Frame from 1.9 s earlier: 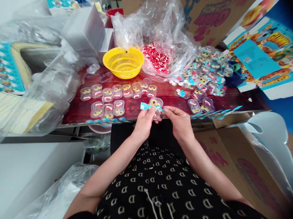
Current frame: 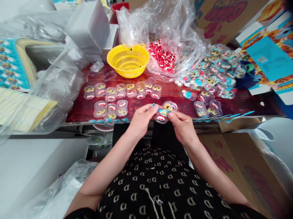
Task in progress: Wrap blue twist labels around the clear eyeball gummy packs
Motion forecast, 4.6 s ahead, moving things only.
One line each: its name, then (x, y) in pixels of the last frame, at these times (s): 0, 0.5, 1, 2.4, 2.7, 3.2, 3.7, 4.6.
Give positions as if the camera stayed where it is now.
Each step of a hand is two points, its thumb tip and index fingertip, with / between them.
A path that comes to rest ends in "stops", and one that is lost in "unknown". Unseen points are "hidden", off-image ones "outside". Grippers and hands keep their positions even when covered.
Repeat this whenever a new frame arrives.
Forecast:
gummy pack with blue label: (189, 95) (189, 95) (189, 95) (188, 90) (186, 91) (185, 90) (230, 55) hidden
clear eyeball gummy pack: (201, 109) (201, 109) (201, 109) (201, 109) (201, 109) (201, 109) (201, 109) (175, 109)
left hand: (159, 106)/(161, 110) (166, 113)/(161, 113) (161, 111)/(162, 113) (159, 107)/(158, 108) (160, 107)/(158, 108) (161, 107)/(158, 107) (161, 106)/(158, 107) (173, 114)/(171, 111)
right hand: (167, 115)/(166, 117) (165, 117)/(163, 115) (162, 113)/(161, 112) (192, 91)/(189, 88) (189, 93)/(188, 89) (186, 95)/(185, 90) (224, 57)/(218, 53) (172, 106)/(176, 107)

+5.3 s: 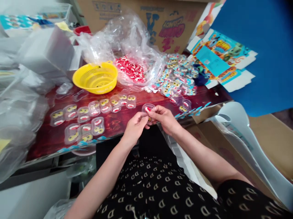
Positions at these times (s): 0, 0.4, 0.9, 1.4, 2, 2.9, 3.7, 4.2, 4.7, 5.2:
clear eyeball gummy pack: (149, 113) (149, 117) (146, 117) (149, 119) (146, 123) (145, 124) (144, 122) (134, 115) (141, 121) (144, 122)
blue twist label: hidden hidden (202, 109) (181, 115) (145, 126) (141, 123) (140, 122) (131, 117) (134, 122) (138, 123)
left hand: (149, 117)/(150, 117) (153, 119)/(151, 121) (152, 118)/(149, 118) (152, 120)/(150, 119) (144, 127)/(148, 122) (142, 128)/(146, 124) (139, 121)/(144, 124) (127, 112)/(133, 119) (133, 117)/(137, 131) (133, 120)/(141, 122)
right hand: (148, 113)/(152, 115) (193, 112)/(192, 108) (204, 108)/(203, 109) unknown

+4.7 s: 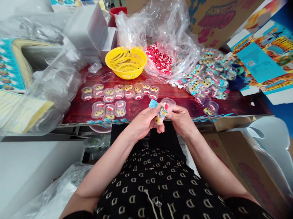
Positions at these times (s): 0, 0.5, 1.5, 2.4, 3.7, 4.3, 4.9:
clear eyeball gummy pack: (211, 109) (211, 109) (211, 109) (211, 109) (209, 106) (209, 106) (198, 106)
left hand: (161, 105)/(162, 119) (163, 107)/(168, 112) (159, 106)/(161, 106) (157, 108)/(157, 113) (165, 104)/(163, 107) (166, 104)/(163, 107) (183, 110)/(184, 110)
right hand: (164, 113)/(165, 113) (165, 109)/(162, 111) (162, 116)/(161, 114) (160, 110)/(159, 107) (208, 107)/(209, 102) (205, 105)/(213, 103) (194, 103)/(201, 103)

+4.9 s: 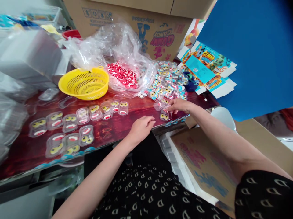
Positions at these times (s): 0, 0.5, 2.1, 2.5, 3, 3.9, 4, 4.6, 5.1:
clear eyeball gummy pack: (165, 114) (155, 113) (133, 126) (131, 126) (129, 124) (131, 127) stops
blue twist label: hidden hidden hidden hidden (187, 122) (125, 127) stops
left hand: (153, 122)/(155, 121) (148, 114)/(148, 111) (135, 123)/(135, 127) (134, 122)/(132, 126) (131, 121)/(129, 124) (132, 131)/(134, 128) (132, 131)/(133, 129) (128, 133)/(130, 131) (128, 127)/(131, 131)
right hand: (163, 112)/(168, 110) (154, 109)/(155, 106) (172, 120)/(167, 119) (185, 118)/(181, 116) (188, 118)/(188, 122) (128, 127)/(133, 131) (128, 127)/(132, 131) (127, 127)/(131, 131) (127, 127)/(130, 132)

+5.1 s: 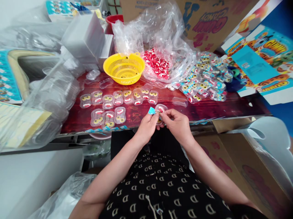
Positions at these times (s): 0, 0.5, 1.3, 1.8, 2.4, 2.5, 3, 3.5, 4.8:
clear eyeball gummy pack: (160, 114) (157, 111) (165, 117) (173, 130) (165, 115) (166, 116) (166, 117) (165, 117) (168, 115)
blue twist label: (156, 113) (155, 111) (161, 118) (169, 130) (161, 114) (161, 115) (163, 118) (162, 118) (169, 116)
left hand: (160, 113)/(162, 118) (156, 108)/(159, 114) (164, 113)/(166, 130) (173, 125)/(169, 137) (163, 116)/(165, 109) (163, 117)/(165, 109) (159, 113)/(163, 113) (160, 110)/(162, 111) (167, 113)/(166, 121)
right hand: (160, 114)/(161, 119) (167, 114)/(167, 116) (166, 119)/(163, 118) (167, 125)/(164, 124) (165, 118)/(164, 121) (164, 118)/(163, 119) (166, 119)/(166, 120) (166, 122)/(166, 117) (171, 114)/(168, 116)

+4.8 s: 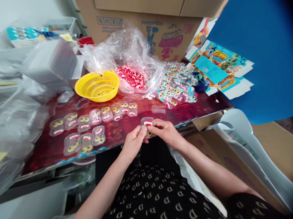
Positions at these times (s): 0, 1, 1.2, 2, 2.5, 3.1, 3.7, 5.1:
clear eyeball gummy pack: (147, 127) hidden hidden (174, 112) stops
blue twist label: (148, 128) hidden hidden (174, 112) stops
clear eyeball gummy pack: (171, 103) (171, 104) (172, 106) (149, 136) (134, 131) (129, 129) (125, 131) (131, 137)
clear plastic lid: (158, 109) (158, 109) (158, 109) (158, 109) (155, 107) (137, 123) (129, 127) (134, 132)
left hand: (145, 127)/(147, 133) (141, 125)/(142, 125) (141, 124)/(143, 125) (153, 126)/(155, 125) (131, 122)/(136, 118) (126, 120)/(134, 118) (122, 122)/(132, 117) (141, 131)/(141, 122)
right hand: (148, 127)/(147, 129) (174, 99)/(175, 101) (176, 100)/(176, 102) (150, 122)/(148, 124) (158, 111)/(155, 109) (139, 125)/(138, 118) (133, 133)/(128, 121) (137, 127)/(136, 124)

